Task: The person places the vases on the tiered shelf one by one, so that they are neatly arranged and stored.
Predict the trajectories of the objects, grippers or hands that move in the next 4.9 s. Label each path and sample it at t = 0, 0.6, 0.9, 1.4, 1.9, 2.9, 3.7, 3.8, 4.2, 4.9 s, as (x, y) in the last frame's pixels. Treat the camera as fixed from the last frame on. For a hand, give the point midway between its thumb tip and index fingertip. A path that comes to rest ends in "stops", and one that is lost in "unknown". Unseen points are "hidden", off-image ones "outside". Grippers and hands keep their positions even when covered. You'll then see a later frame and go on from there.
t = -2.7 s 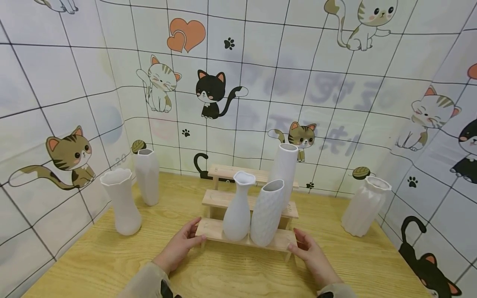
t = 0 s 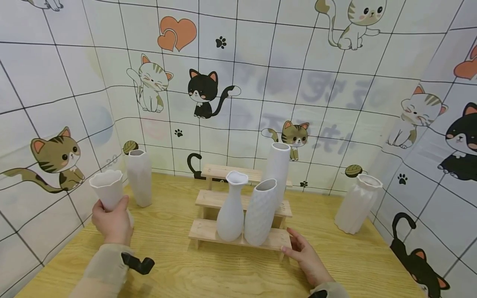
white vase with scalloped flared rim: (113, 201) (116, 200) (125, 196) (143, 188) (167, 175) (212, 168) (223, 166) (224, 166) (228, 166) (231, 166)
left hand: (117, 195) (120, 194) (128, 190) (148, 181) (173, 169) (218, 161) (231, 163) (232, 163) (235, 164) (238, 165)

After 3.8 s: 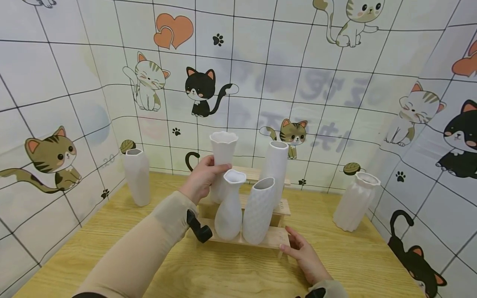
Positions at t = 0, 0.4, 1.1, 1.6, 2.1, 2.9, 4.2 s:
left hand: (230, 162) (233, 162) (236, 164) (236, 164) (236, 165) (217, 166) (147, 181)

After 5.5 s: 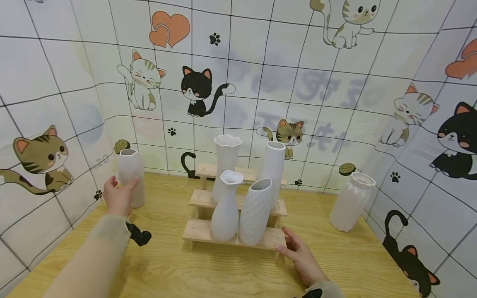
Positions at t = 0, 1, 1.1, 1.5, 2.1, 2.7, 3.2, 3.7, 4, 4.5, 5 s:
tall white faceted vase: (132, 177) (132, 177) (133, 177) (133, 177) (133, 177) (132, 178) (138, 173) (148, 161) (155, 155) (166, 143) (184, 134)
left hand: (126, 177) (130, 170) (130, 170) (132, 171) (134, 173) (134, 173) (142, 166) (153, 155) (158, 148) (170, 134) (187, 126)

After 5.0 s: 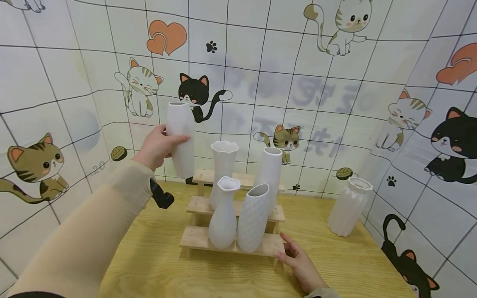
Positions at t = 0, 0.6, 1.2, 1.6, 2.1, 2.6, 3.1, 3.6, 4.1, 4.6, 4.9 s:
tall white faceted vase: (181, 140) (197, 140) (204, 142) (206, 143) (210, 142) stops
left hand: (184, 132) (200, 132) (208, 135) (211, 135) (213, 137) (214, 137) (213, 137) (212, 140) (212, 141) (209, 145) (206, 151)

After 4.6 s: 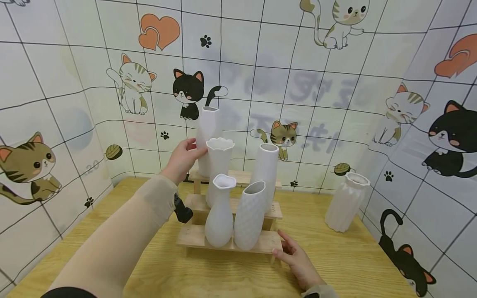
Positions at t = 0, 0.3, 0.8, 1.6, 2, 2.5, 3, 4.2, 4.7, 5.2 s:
left hand: (204, 143) (202, 149) (194, 161) (183, 195) (182, 214) (185, 227) (185, 230) (188, 233) stops
right hand: (278, 239) (278, 239) (278, 239) (278, 239) (278, 239) (278, 239) (278, 239) (328, 222) (350, 206) (360, 200)

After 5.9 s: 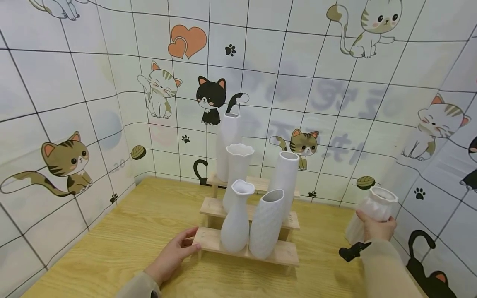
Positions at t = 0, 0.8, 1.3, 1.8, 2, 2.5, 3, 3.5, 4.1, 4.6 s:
wide white ribbed vase: (370, 215) (370, 216) (367, 214) (359, 205) (356, 200) (350, 187) (341, 173) (329, 162) (313, 155) (305, 153)
right hand: (376, 210) (374, 212) (371, 209) (362, 200) (359, 195) (353, 181) (345, 167) (331, 155) (315, 149) (306, 148)

